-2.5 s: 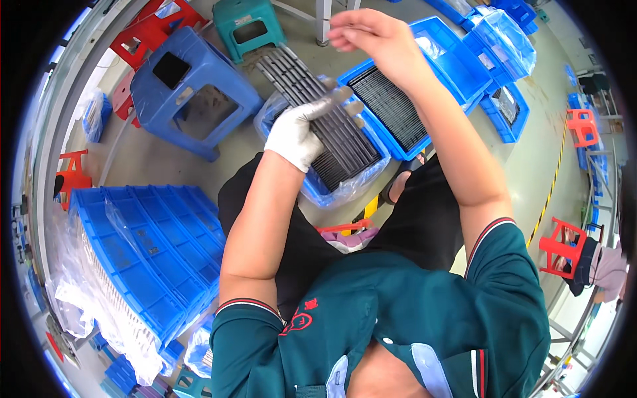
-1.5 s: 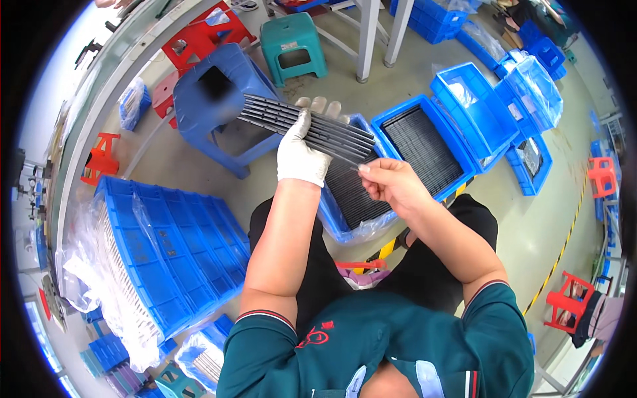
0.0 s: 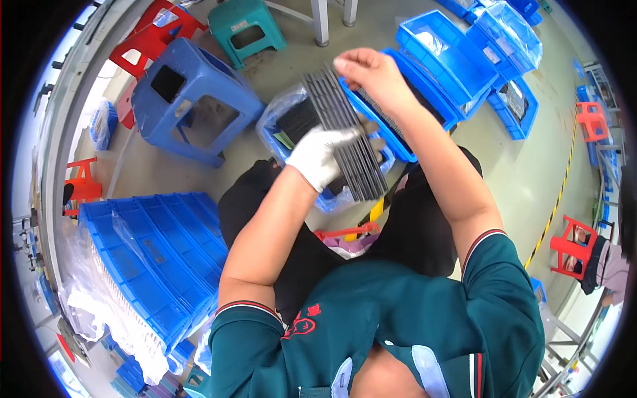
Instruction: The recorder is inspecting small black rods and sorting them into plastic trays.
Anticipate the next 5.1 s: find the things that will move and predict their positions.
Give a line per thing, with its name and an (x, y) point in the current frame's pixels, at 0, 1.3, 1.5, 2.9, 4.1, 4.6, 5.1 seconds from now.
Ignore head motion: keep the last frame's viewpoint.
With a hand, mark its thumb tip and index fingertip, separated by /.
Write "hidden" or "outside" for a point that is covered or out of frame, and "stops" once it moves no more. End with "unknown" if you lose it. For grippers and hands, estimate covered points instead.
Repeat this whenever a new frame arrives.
bundle of black rods: (344, 133) (269, 99) (254, 105) (273, 110) stops
left hand: (354, 127)/(362, 116) (262, 81)/(268, 72) (250, 88)/(250, 78) (281, 96)/(275, 91) stops
right hand: (339, 64)/(340, 62) (341, 70)/(322, 75) (353, 72)/(344, 64) (323, 117)/(328, 110) (335, 103)/(339, 99) (336, 105)/(338, 100) (331, 118)/(330, 113)

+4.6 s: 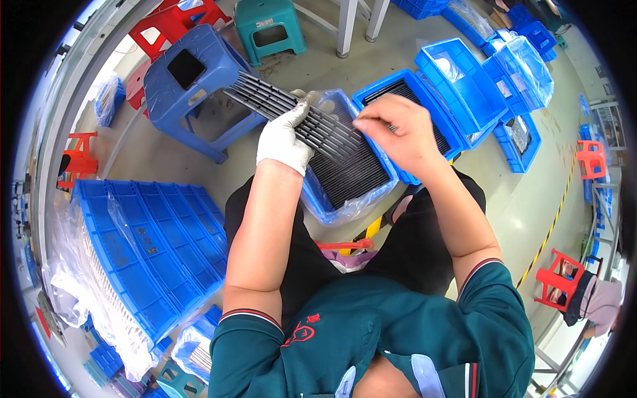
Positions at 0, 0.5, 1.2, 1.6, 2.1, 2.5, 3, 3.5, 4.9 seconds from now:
bundle of black rods: (294, 114) (293, 117) (293, 117) (292, 116) (291, 115) (294, 113) (286, 110) (285, 109) (265, 107)
left hand: (302, 102)/(300, 93) (302, 103)/(297, 95) (301, 101)/(297, 93) (302, 101)/(299, 92) (301, 101)/(298, 91) (303, 101)/(300, 90) (292, 96)/(288, 85) (294, 96)/(289, 84) (260, 88)/(258, 83)
right hand: (363, 123)/(366, 118) (356, 135)/(356, 130) (356, 133)/(357, 128) (356, 131)/(357, 127) (350, 137)/(351, 131) (352, 146)/(353, 139) (364, 124)/(357, 123) (345, 134)/(346, 130) (369, 127)/(370, 131)

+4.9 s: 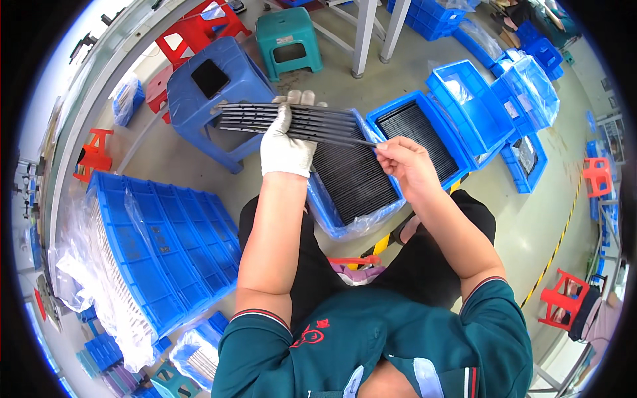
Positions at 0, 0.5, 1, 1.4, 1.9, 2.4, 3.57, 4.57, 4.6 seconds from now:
bundle of black rods: (287, 121) (346, 149) (371, 167) (354, 153) (316, 135) (308, 136) (315, 139) (347, 192) (346, 189)
single black rod: (323, 136) (392, 121) hidden hidden hidden hidden hidden hidden hidden
left hand: (283, 104)/(281, 99) (355, 140)/(362, 136) (374, 145)/(391, 155) (359, 138)/(369, 135) (318, 115)/(320, 113) (311, 118)/(311, 116) (318, 120)/(323, 119) (346, 205)/(344, 206) (344, 201)/(342, 200)
right hand: (381, 146)/(382, 149) (436, 79)/(432, 80) (361, 103)/(370, 104) (378, 104)/(372, 99) (389, 143)/(379, 143) (371, 155)/(363, 155) (367, 160)/(370, 157) (460, 144)/(462, 143) (463, 144)/(465, 143)

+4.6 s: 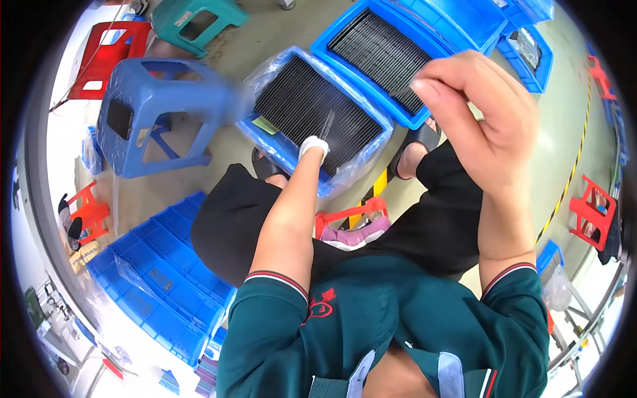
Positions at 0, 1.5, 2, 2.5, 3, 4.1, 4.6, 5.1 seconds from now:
bundle of black rods: (322, 134) (326, 125) (321, 120) hidden hidden hidden hidden hidden
thin metal pin: hidden (431, 91) (425, 90) (424, 89) (416, 87) (490, 145) (500, 137) (500, 144)
left hand: (324, 148)/(322, 148) (333, 123)/(333, 116) (329, 119)/(324, 116) (324, 114)/(325, 111) (313, 126)/(300, 124) (370, 55)/(357, 40) (364, 39)/(357, 37) (366, 42)/(360, 40)
right hand: (423, 82)/(427, 78) (440, 94)/(440, 74) (436, 90)/(436, 75) (432, 90)/(434, 74) (427, 86)/(428, 73) (493, 154)/(502, 140) (508, 146)/(514, 133) (505, 153)/(511, 141)

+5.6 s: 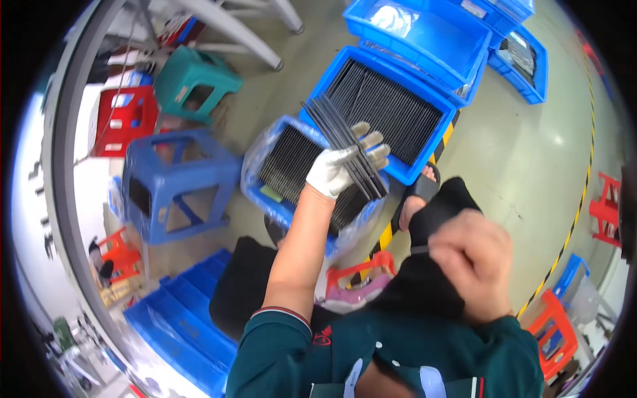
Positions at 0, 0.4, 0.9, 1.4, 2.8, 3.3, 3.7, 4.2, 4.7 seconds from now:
bundle of black rods: (344, 147) (265, 227) (220, 262) (197, 242) (213, 228) stops
thin metal pin: (422, 249) (375, 201) (259, 220) (214, 207) hidden hidden hidden hidden hidden
left hand: (351, 148)/(364, 127) (250, 221)/(254, 190) (206, 263)/(202, 225) (187, 232)/(181, 213) (214, 217)/(209, 208) (215, 215)/(211, 206) (215, 216)/(211, 207) (216, 212)/(212, 206) (215, 211)/(211, 205)
right hand: (434, 248)/(439, 240) (400, 193)/(389, 192) (272, 216)/(267, 218) (217, 203)/(220, 193) (253, 249)/(248, 247) (248, 247)/(247, 244) (251, 250)/(247, 249) (249, 256)/(246, 255) (248, 258)/(242, 257)

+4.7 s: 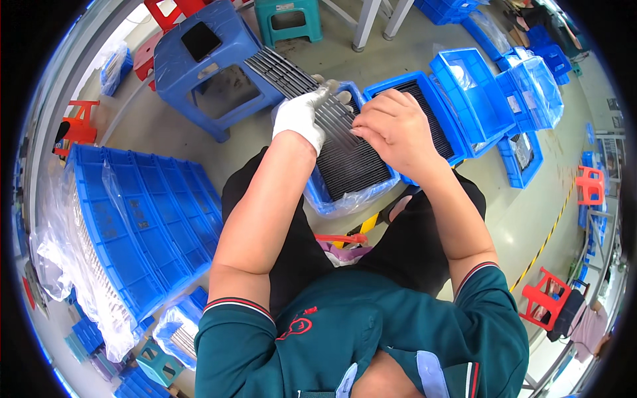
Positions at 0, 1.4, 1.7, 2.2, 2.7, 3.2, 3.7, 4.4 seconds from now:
bundle of black rods: (307, 98) (304, 95) (305, 95) (304, 95) (306, 95) (305, 93) (310, 91) (302, 80)
left hand: (325, 85)/(320, 80) (323, 84)/(316, 79) (321, 83)/(315, 78) (318, 87)/(319, 78) (321, 84)/(318, 77) (319, 84)/(315, 76) (322, 85)/(318, 75) (322, 83)/(320, 57)
right hand: (360, 130)/(363, 123) (360, 131)/(361, 126) (364, 123)/(367, 118) (360, 126)/(364, 121) (364, 119)/(369, 114) (358, 131)/(361, 125) (365, 124)/(371, 119) (364, 118)/(367, 113)

